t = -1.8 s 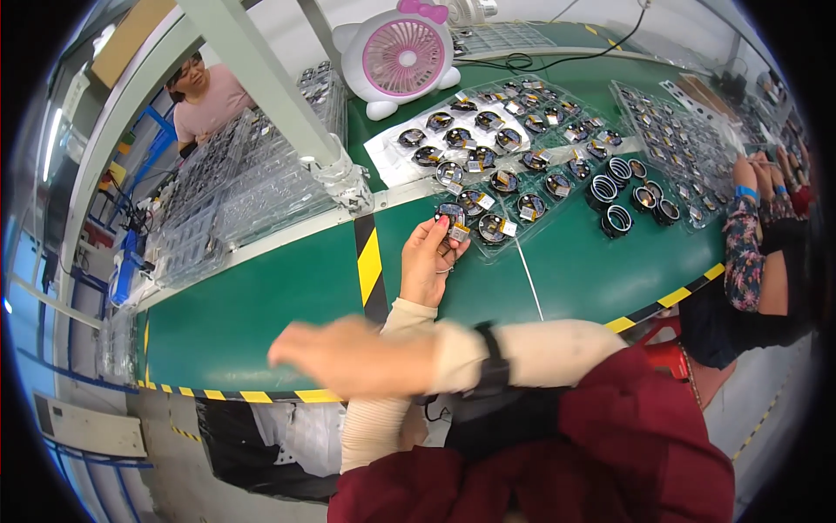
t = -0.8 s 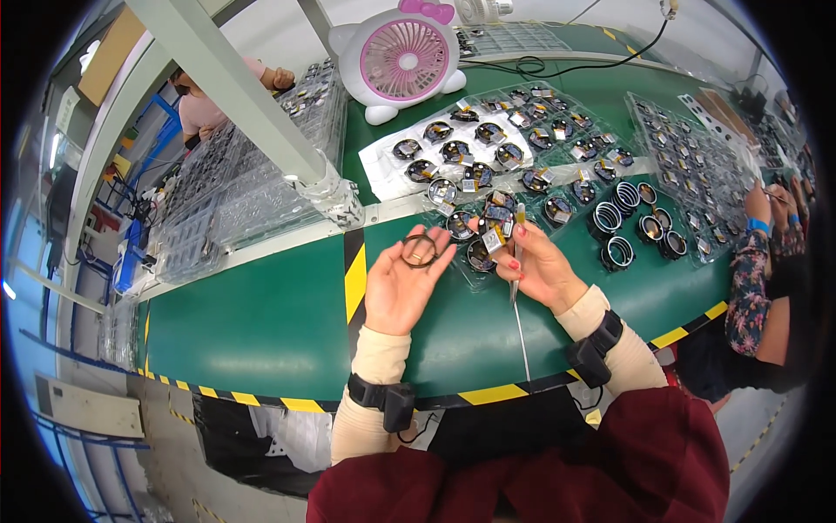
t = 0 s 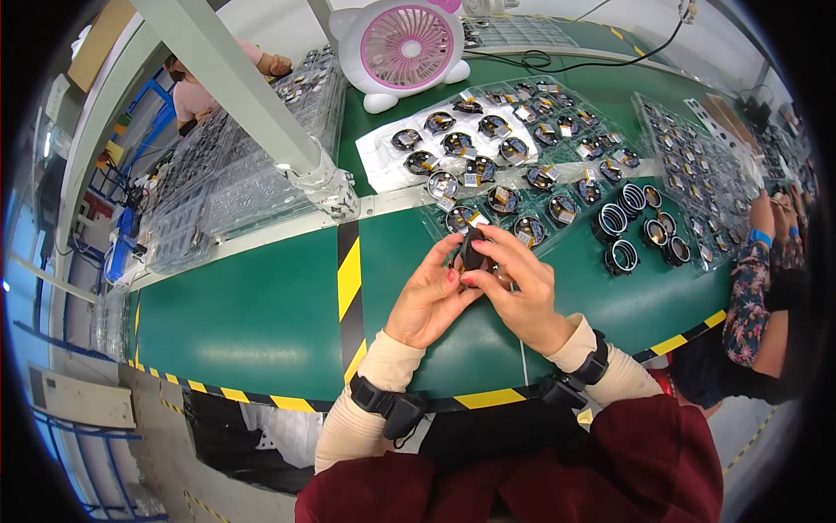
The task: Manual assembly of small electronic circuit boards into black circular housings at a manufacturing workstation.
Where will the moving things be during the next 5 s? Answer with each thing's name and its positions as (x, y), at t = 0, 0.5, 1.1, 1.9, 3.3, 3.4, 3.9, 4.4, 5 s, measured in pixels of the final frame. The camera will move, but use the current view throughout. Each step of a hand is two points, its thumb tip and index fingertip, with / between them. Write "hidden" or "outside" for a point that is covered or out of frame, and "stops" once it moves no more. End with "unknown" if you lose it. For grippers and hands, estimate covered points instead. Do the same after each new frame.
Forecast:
round circuit module with battery: (474, 248) (468, 257) (464, 265) (465, 270) (467, 262) (473, 275) (458, 265) (447, 262) (435, 262)
black ring housing: (466, 252) (458, 259) (459, 266) (461, 272) (467, 262) (471, 275) (458, 265) (447, 262) (435, 262)
metal tweezers with yellow-taped end: hidden hidden (499, 310) (491, 330) (525, 247) (506, 254) (507, 263) (508, 268) (496, 268)
left hand: (453, 272)/(462, 230) (453, 270)/(456, 229) (450, 285)/(457, 235) (459, 296)/(457, 242) (462, 268)/(470, 259) (455, 267)/(475, 259) (451, 269)/(453, 249) (441, 264)/(431, 243) (430, 266)/(419, 245)
right hand: (474, 273)/(484, 246) (468, 287)/(476, 258) (470, 296)/(478, 268) (475, 297)/(476, 275) (487, 259)/(475, 243) (484, 261)/(474, 246) (478, 272)/(471, 249) (470, 273)/(466, 255) (466, 269)/(460, 258)

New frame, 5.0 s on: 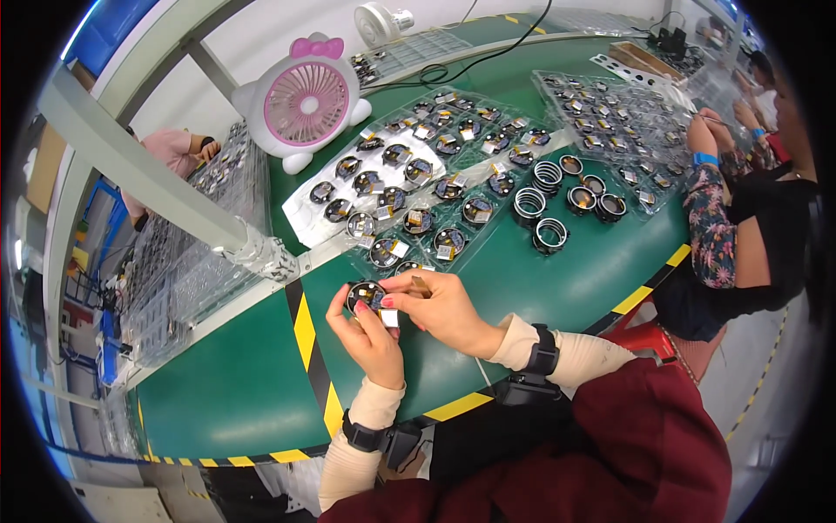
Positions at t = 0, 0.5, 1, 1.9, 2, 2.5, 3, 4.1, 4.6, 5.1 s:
round circuit module with battery: (366, 298) (366, 293) (479, 147) (467, 161) stops
black ring housing: (366, 298) (366, 293) (479, 147) (467, 161) stops
black ring housing: (529, 201) (529, 201) (529, 201) (497, 243) (448, 285) (414, 302) (413, 294) (394, 278) (382, 287) (391, 295)
round circuit module with battery: (502, 183) (502, 183) (502, 183) (502, 183) (502, 183) (502, 183) (502, 183) (502, 183) (498, 181) (414, 222)
metal tweezers with yellow-taped end: (421, 288) hidden hidden hidden hidden (439, 304) (443, 297) hidden hidden (453, 208)
left hand: (362, 303)/(348, 287) (357, 300)/(346, 283) (372, 291)/(388, 299) (419, 301)/(439, 281) (421, 306)/(437, 272) (412, 321)/(416, 270) (409, 314)/(413, 265) (374, 279)/(394, 263) (363, 284)/(385, 270) (393, 277)/(399, 259)
right hand: (392, 297)/(386, 288) (385, 288)/(379, 276) (476, 139)/(482, 135) (509, 271)/(507, 260) (472, 303)/(466, 294) (424, 315)/(413, 309) (426, 305)/(426, 300) (250, 398)/(254, 386) (502, 177)/(507, 164) (426, 222)/(424, 198)

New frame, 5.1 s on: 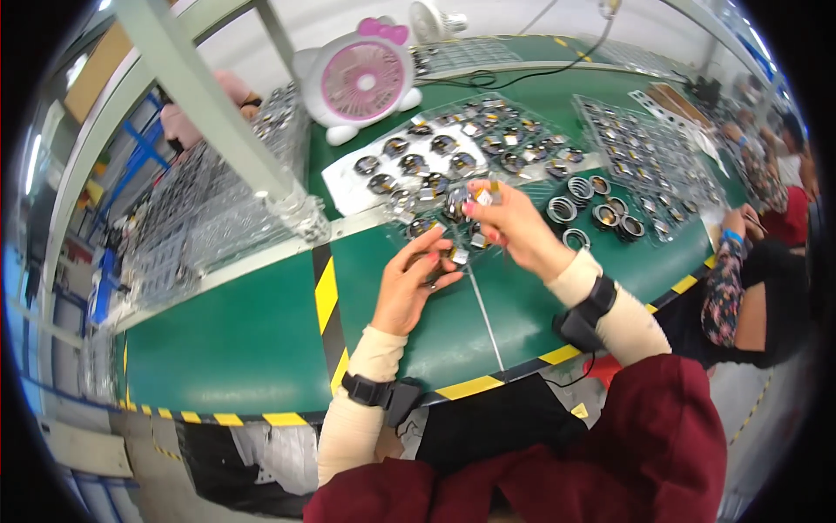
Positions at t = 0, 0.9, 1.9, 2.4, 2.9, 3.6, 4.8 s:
black ring housing: (426, 268) (412, 277) (417, 283) (417, 282) (417, 284) (423, 288) (424, 273)
round circuit module with battery: (460, 204) (440, 256) (442, 254) (443, 254) (418, 242) (422, 243) (455, 220)
metal tweezers with yellow-taped end: (496, 199) hidden (464, 253) (465, 250) hidden hidden (480, 241)
left hand: (431, 252)/(438, 236) (433, 263)/(433, 257) (435, 268)/(429, 259) (434, 268)/(429, 259) (410, 255)/(417, 255) (414, 257)/(421, 256) (395, 249)/(429, 245)
right hand: (470, 207)/(470, 185) (453, 247)/(446, 227) (441, 257)/(433, 243) (441, 256)/(432, 244) (446, 254)/(439, 235) (447, 261)/(437, 243) (461, 234)/(443, 221)

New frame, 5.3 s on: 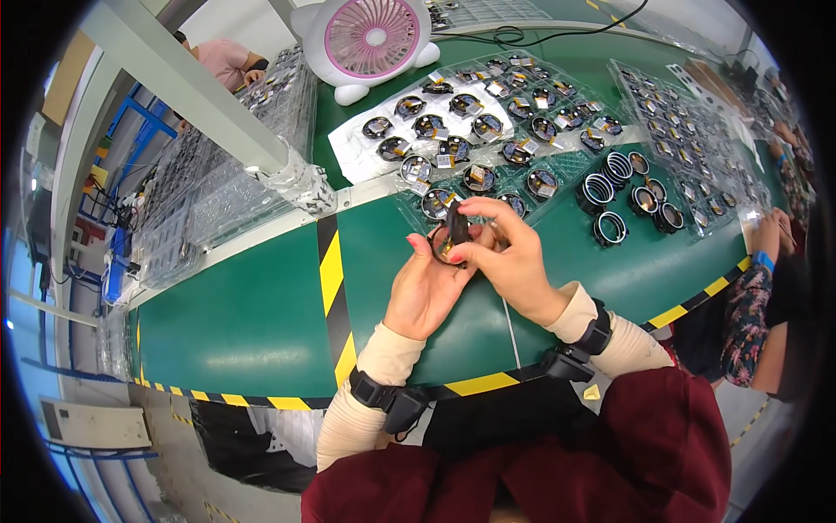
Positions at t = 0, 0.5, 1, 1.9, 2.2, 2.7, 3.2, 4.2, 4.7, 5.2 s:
black ring housing: (448, 246) (442, 238) (440, 239) (444, 251) (447, 253) (448, 239) (451, 244) (457, 251) (443, 245) (424, 247)
round circuit module with battery: (456, 224) (456, 229) (449, 237) (449, 249) (451, 251) (448, 239) (451, 244) (457, 251) (443, 245) (424, 247)
metal tweezers with yellow-taped end: hidden hidden hidden (489, 299) (487, 308) (486, 269) (485, 234) hidden hidden hidden
left hand: (411, 232)/(459, 216) (416, 238)/(443, 210) (429, 253)/(439, 208) (433, 273)/(440, 217) (437, 276)/(440, 218) (438, 254)/(441, 212) (448, 256)/(445, 222) (455, 266)/(455, 234) (438, 250)/(434, 218) (428, 246)/(423, 217)
right hand: (461, 249)/(464, 209) (461, 253)/(465, 221) (460, 261)/(461, 230) (458, 280)/(462, 250) (459, 284)/(462, 255) (459, 259)/(458, 234) (468, 251)/(462, 233) (468, 255)/(469, 240) (458, 254)/(457, 238) (461, 236)/(457, 216)

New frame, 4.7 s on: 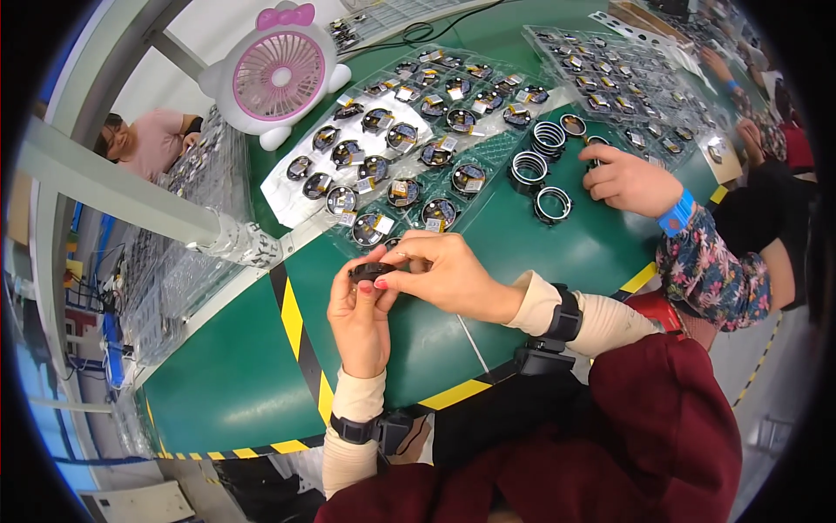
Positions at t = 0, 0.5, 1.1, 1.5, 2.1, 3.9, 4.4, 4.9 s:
black ring housing: (372, 273) (360, 278) (373, 271) (369, 270) (376, 278) (433, 104) hidden hidden
round circuit module with battery: (372, 273) (360, 278) (373, 271) (369, 270) (376, 278) (433, 104) hidden hidden
round circuit module with battery: hidden hidden hidden hidden hidden hidden (419, 102) (390, 222)
metal tweezers with yellow-taped end: hidden hidden (423, 239) (416, 246) (420, 251) hidden hidden (433, 206)
left hand: (368, 280)/(360, 248) (362, 276)/(352, 249) (374, 274)/(365, 247) (363, 270)/(360, 246) (370, 279)/(370, 262) (387, 275)/(385, 253) (389, 275)/(388, 252) (386, 266)/(386, 242)
right hand: (387, 280)/(382, 264) (387, 260)/(378, 242) (393, 259)/(382, 245) (389, 267)/(369, 242) (393, 269)/(385, 261) (433, 86)/(441, 82) (428, 113)/(432, 98) (392, 206)/(396, 197)

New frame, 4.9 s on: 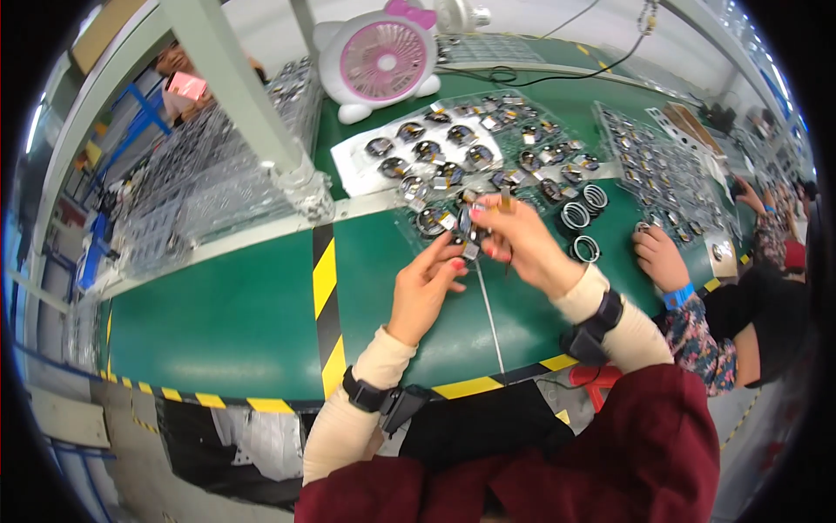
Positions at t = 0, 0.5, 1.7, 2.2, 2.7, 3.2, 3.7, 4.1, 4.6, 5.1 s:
round circuit module with battery: (466, 222) (462, 252) (458, 262) (454, 250) (447, 252) (441, 248) (493, 266) (554, 322) (591, 297) hidden
black ring housing: (575, 214) (575, 214) (575, 214) (575, 214) (575, 214) (575, 214) (575, 214) (575, 214) (575, 214) (560, 253)
metal tweezers with yellow-taped end: (507, 222) hidden (507, 256) (502, 250) (513, 260) (523, 271) (534, 282) (586, 318) (622, 296) hidden
left hand: (449, 258)/(453, 239) (452, 259)/(459, 249) (432, 255)/(453, 255) (447, 259)/(458, 254) (443, 260)/(447, 261) (439, 255)/(444, 253) (482, 270)/(486, 268) (544, 313)/(550, 303) (571, 244)/(555, 245) (554, 229)/(555, 243)
right hand: (477, 209)/(476, 205) (478, 249)/(476, 240) (472, 256)/(470, 250) (474, 248)/(469, 241) (473, 257)/(468, 245) (468, 261)/(465, 252) (505, 267)/(503, 269) (569, 306)/(562, 318) (603, 285)/(598, 285) (594, 281)/(594, 262)

